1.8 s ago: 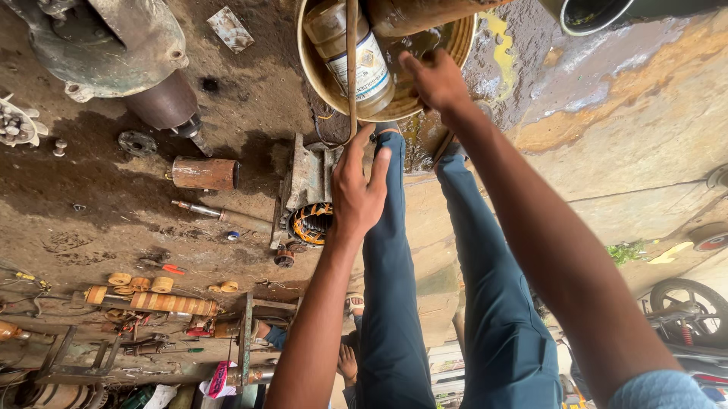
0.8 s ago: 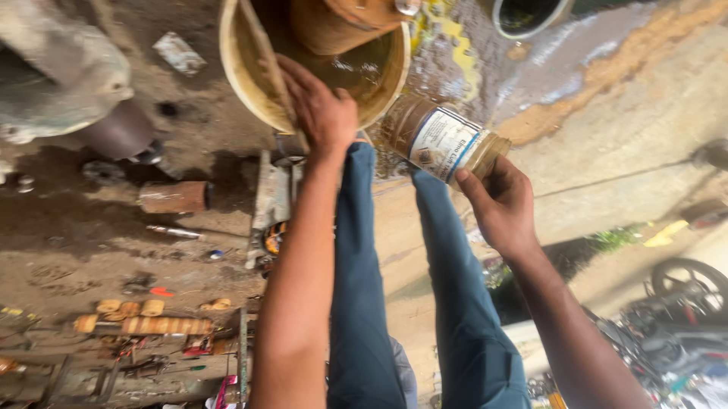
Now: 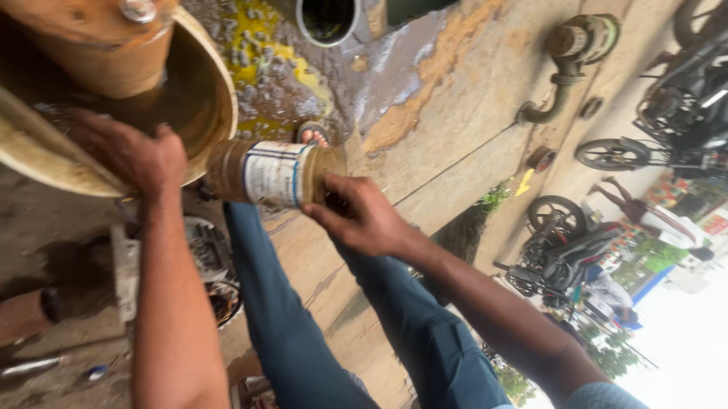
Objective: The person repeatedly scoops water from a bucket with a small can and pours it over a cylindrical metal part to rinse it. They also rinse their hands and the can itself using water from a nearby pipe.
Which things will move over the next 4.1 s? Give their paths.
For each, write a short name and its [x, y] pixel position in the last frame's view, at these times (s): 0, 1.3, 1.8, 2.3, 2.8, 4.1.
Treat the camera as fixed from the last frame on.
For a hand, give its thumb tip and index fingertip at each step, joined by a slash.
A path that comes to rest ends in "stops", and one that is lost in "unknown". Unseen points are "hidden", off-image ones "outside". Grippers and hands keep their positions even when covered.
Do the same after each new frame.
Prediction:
small labelled plastic can: [276, 174] [130, 137] [163, 143] [163, 118] [149, 97] [94, 42]
long rusty orange metal cylinder: [102, 40] [102, 40] [102, 40] [43, 74] outside [4, 131]
left hand: [162, 128]/[74, 115] [217, 183]/[162, 126] unknown
right hand: [310, 213]/[323, 209] [196, 132]/[214, 133] [221, 147]/[229, 143] [199, 129]/[208, 124] [186, 87]/[192, 71] [165, 68]/[120, 57]

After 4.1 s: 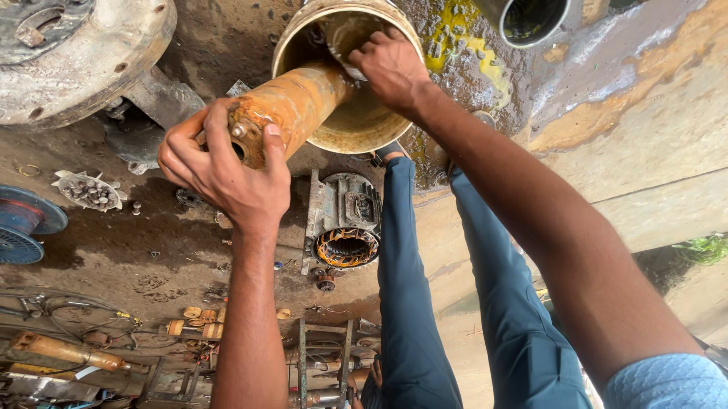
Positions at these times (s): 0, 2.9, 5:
small labelled plastic can: [348, 45] [570, 83] [526, 115]
right hand: [382, 65]/[354, 53] [581, 72]/[583, 76] [534, 105]/[537, 114]

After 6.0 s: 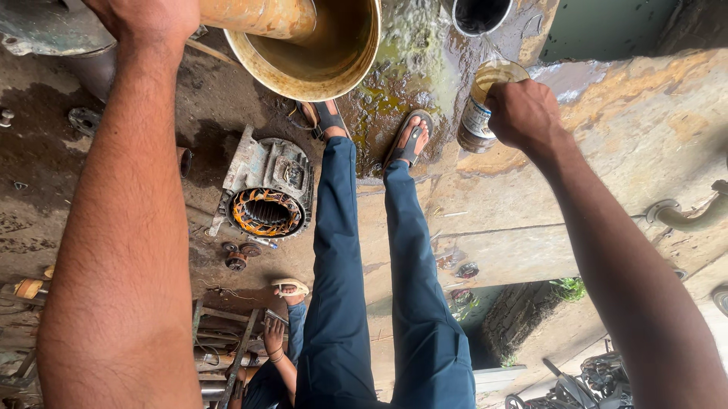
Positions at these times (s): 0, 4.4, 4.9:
small labelled plastic can: [482, 109] [447, 115] [472, 111]
right hand: [493, 97]/[494, 111] [465, 84]/[466, 84] [486, 75]/[492, 75]

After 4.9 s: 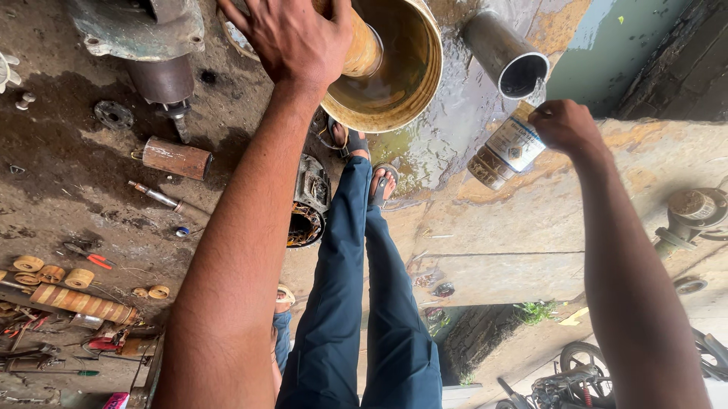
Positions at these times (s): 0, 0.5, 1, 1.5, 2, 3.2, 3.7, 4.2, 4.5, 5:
small labelled plastic can: [511, 145] [402, 113] [392, 82] [389, 77] [393, 80] [399, 63] [400, 54] [361, 30] [383, 7] [417, 45]
long rusty orange metal cylinder: hidden [359, 39] [345, 21] [331, 1] [333, 12] [318, 50] [320, 53] [318, 56] [312, 45] [332, 67]
right hand: [530, 117]/[531, 117] [416, 114]/[425, 107] [399, 86]/[420, 61] [397, 78]/[417, 59] [400, 84]/[419, 74] [414, 56]/[418, 40] [407, 38]/[404, 22] [388, 32]/[376, 16] [386, 31]/[391, 36] [425, 91]/[413, 74]

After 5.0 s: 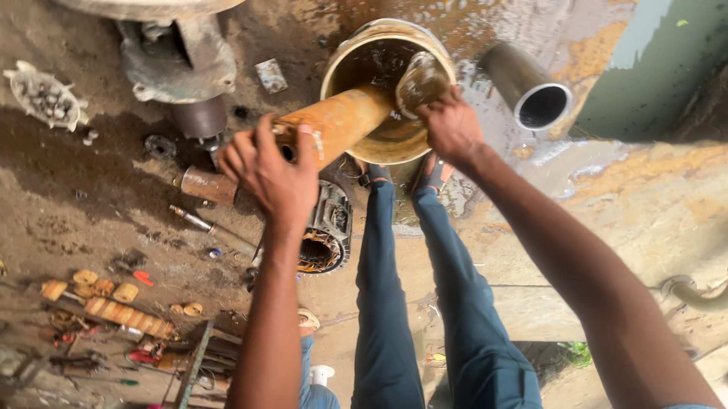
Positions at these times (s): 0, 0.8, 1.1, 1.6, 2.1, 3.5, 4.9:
small labelled plastic can: [422, 86] [559, 196] [554, 186] [536, 183] [531, 182] [553, 172] [512, 201]
long rusty orange metal cylinder: [332, 123] [330, 133] [330, 133] [330, 134] [327, 136] [325, 136] [319, 140]
left hand: [303, 128]/[266, 119] [279, 129]/[251, 122] [279, 130]/[253, 122] [277, 129]/[250, 124] [278, 128]/[247, 125] [277, 131]/[248, 125] [271, 135]/[246, 128]
right hand: [431, 129]/[419, 113] [559, 220]/[548, 212] [556, 210]/[546, 203] [545, 202]/[532, 201] [530, 192]/[527, 196] [561, 170]/[557, 171] [519, 199]/[515, 203]

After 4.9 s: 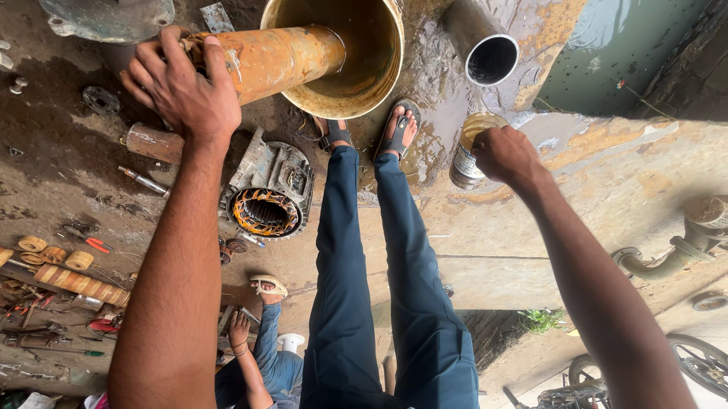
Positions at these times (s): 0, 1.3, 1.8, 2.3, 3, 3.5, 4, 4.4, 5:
small labelled plastic can: [472, 152] [476, 128] [479, 127] [469, 136] [476, 158] [495, 149] [504, 133] [508, 124] [501, 120]
long rusty orange metal cylinder: [267, 61] [259, 77] [259, 73] [261, 72] [262, 67] stops
right hand: [479, 149]/[476, 155] [482, 119]/[482, 115] [487, 114]/[485, 110] [475, 125]/[472, 129] [481, 146]/[478, 142] [503, 132]/[501, 130] [513, 116]/[508, 113] [517, 105]/[511, 106] [507, 101]/[503, 103]

